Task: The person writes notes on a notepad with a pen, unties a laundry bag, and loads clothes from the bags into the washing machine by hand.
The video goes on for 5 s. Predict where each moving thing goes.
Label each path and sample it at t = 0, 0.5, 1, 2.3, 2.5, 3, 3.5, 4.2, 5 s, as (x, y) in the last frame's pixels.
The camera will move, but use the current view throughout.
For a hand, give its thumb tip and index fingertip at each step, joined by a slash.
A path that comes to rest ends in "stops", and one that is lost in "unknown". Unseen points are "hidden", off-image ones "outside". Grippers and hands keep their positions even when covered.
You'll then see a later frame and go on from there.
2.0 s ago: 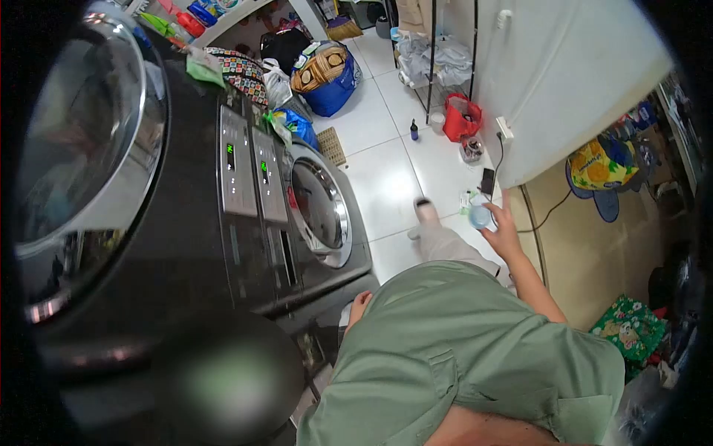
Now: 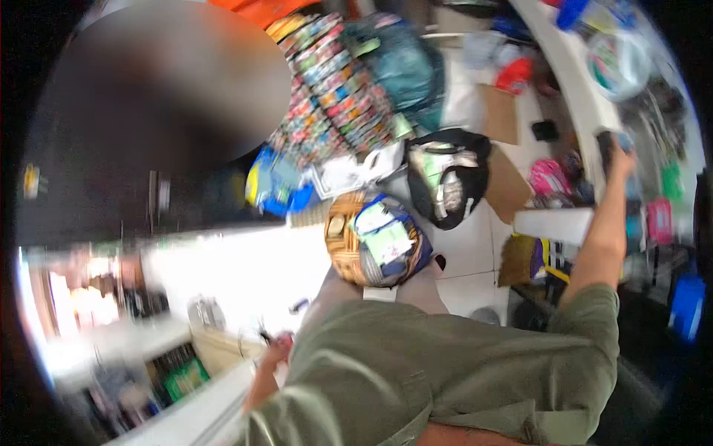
blue laundry bag with yellow-lettered straps: (278, 182) (278, 182) (278, 182) (281, 184) (279, 197) (268, 243) (227, 275) (195, 264) (198, 260)
left hand: (283, 335)/(284, 334) (300, 353)/(300, 351) (242, 292)/(245, 291) (260, 339)/(265, 341) (257, 340)/(262, 340) (231, 337)/(236, 336) (207, 360)/(211, 359) (178, 351)/(182, 351) (153, 314)/(154, 313)
right hand: (621, 135)/(620, 135) (604, 140)/(613, 151) (373, 268)/(378, 260) (265, 181)/(269, 188) (258, 188)/(262, 195) (244, 242)/(246, 244) (198, 266)/(200, 265) (171, 261)/(173, 263) (162, 321)/(166, 320)

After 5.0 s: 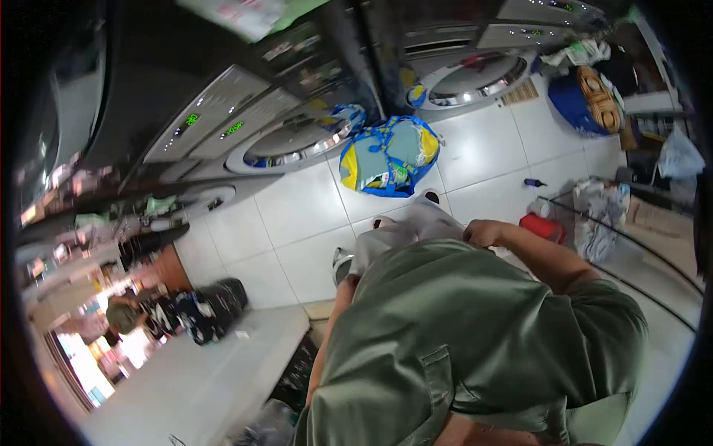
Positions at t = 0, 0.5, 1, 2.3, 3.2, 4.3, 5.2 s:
paper tags with green clip: (400, 174) (400, 174) (400, 174) (398, 180) (405, 189) (399, 196) (400, 189)
left hand: (361, 281)/(356, 278) (330, 240)/(329, 227) (322, 188)/(322, 185) (395, 174)/(392, 172) (396, 186)/(385, 177) (394, 180)/(392, 178) (388, 174)/(391, 176)
right hand: (467, 252)/(465, 248) (452, 224)/(448, 224) (393, 267)/(395, 267) (402, 178)/(398, 170) (413, 192)/(412, 184) (409, 179)/(410, 177) (405, 177)/(404, 163)

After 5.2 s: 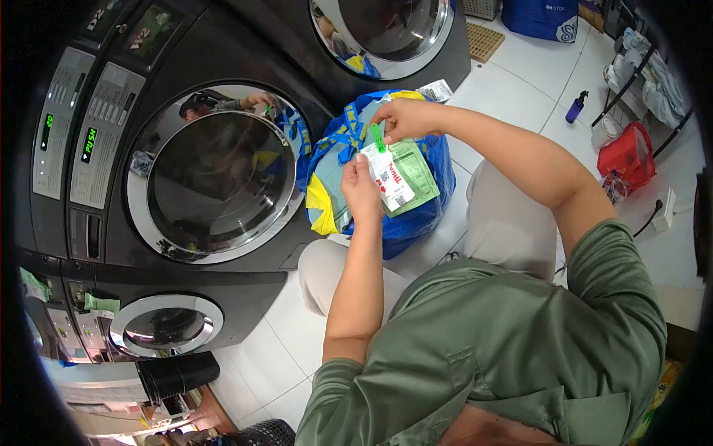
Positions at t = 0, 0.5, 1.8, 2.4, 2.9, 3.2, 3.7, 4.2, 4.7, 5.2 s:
paper tags with green clip: (398, 175) (397, 175) (436, 203) (463, 207) (475, 213) (464, 215) stops
pen with black cap: hidden hidden (577, 250) (557, 255) (549, 184) (514, 165) stops
left hand: (358, 156)/(369, 160) (358, 156)/(370, 161) (441, 177)/(443, 169) (450, 183)/(451, 180) (452, 186)/(455, 182) (444, 184)/(453, 182) stops
right hand: (389, 143)/(375, 127) (388, 143)/(373, 126) (588, 236)/(590, 240) (553, 263)/(555, 265) (503, 171)/(500, 169) (459, 164)/(468, 184) (459, 164)/(475, 186) stops

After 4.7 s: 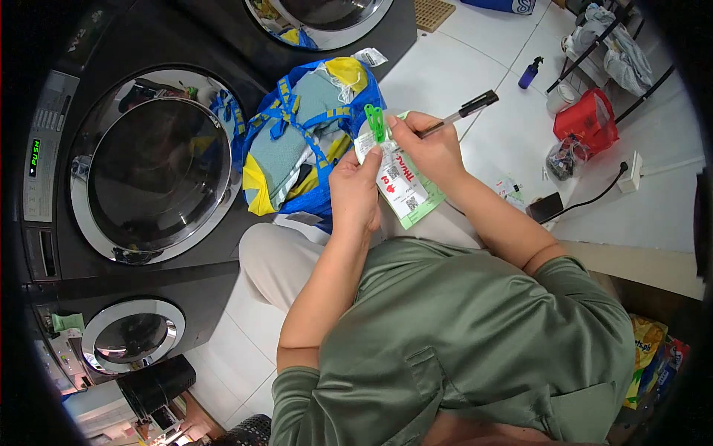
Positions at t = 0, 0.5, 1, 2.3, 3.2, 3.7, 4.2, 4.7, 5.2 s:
paper tags with green clip: (401, 178) (400, 177) (400, 173) (284, 59) hidden hidden (98, 64) stops
pen with black cap: (451, 118) (451, 117) (491, 146) (299, 6) hidden hidden hidden (541, 141) (512, 229)
round washing machine door: (157, 166) (157, 166) (157, 166) (157, 166) (157, 162) (159, 161) (161, 160) (180, 282) (157, 342)
left hand: (378, 146)/(384, 140) (377, 146)/(384, 141) (389, 141)/(391, 143) (228, 68)/(224, 59) (177, 92)/(184, 102) unknown
right hand: (392, 123)/(404, 144) (393, 118)/(409, 143) (437, 127)/(431, 121) (214, 17)/outside unknown

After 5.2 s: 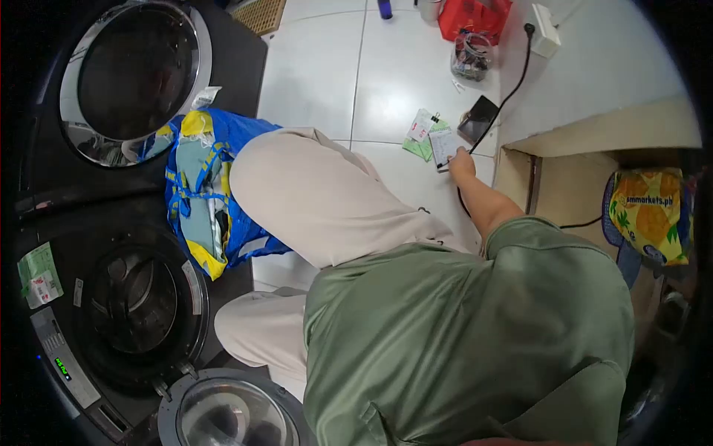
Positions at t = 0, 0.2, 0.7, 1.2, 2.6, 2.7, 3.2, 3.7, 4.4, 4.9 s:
pen with black cap: (455, 159) (452, 154) (459, 150) (275, 194) (147, 164) (149, 170) (137, 218) (271, 186) (239, 277) (248, 282)
small spiral notepad: (446, 148) (445, 147) (436, 151) (234, 215) (230, 242) (227, 244) (241, 271) (260, 251) (240, 290) (259, 294)
left hand: (236, 429)/(227, 440) (228, 439)/outside (175, 299)/(163, 291) (195, 236)/(202, 211) (209, 253)/(201, 245) (210, 252)/(199, 247) (225, 259)/(222, 255) (226, 260)/(227, 262) (201, 305)/(205, 286) (200, 299)/(204, 285)
right hand: (449, 156)/(459, 155) (448, 154)/(463, 151) (440, 151)/(447, 150) (236, 207)/(244, 200) (134, 195)/(142, 186) (133, 199)/(141, 190) (126, 239)/(135, 226) (231, 190)/(240, 181) (215, 292)/(214, 276) (226, 298)/(223, 284)

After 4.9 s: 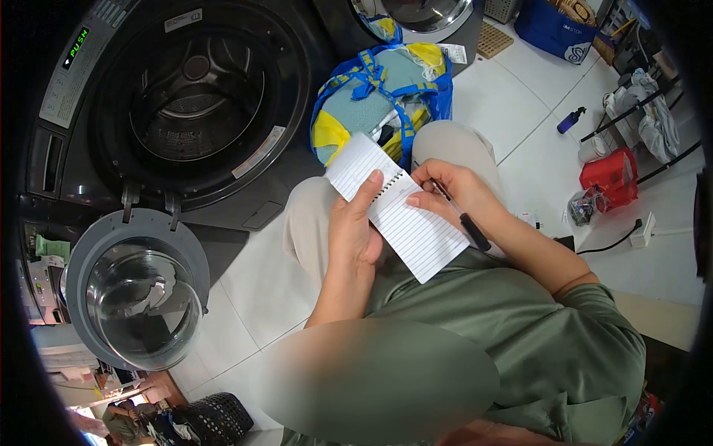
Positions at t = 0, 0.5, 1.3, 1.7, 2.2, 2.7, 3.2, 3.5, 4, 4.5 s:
pen with black cap: (458, 212) (467, 192) (489, 185) (500, 165) (523, 171) (538, 125) (493, 131) (493, 120) (489, 124) (487, 120)
small spiral notepad: (419, 226) (425, 215) (444, 196) (464, 202) (434, 173) (460, 176) (458, 183) stops
left hand: (379, 174)/(377, 167) (376, 176)/(383, 168) (395, 176)/(373, 149) (444, 214)/(430, 169) (423, 161)/(415, 146) (451, 160)/(447, 146) (437, 155)/(444, 150) stops
right hand: (411, 201)/(413, 188) (417, 191)/(417, 181) (439, 173)/(433, 162) (449, 181)/(443, 170) (464, 146)/(460, 124) (509, 95)/(488, 93) (435, 122)/(437, 127) (432, 122)/(446, 144) (431, 126)/(452, 149) (434, 127)/(460, 143)

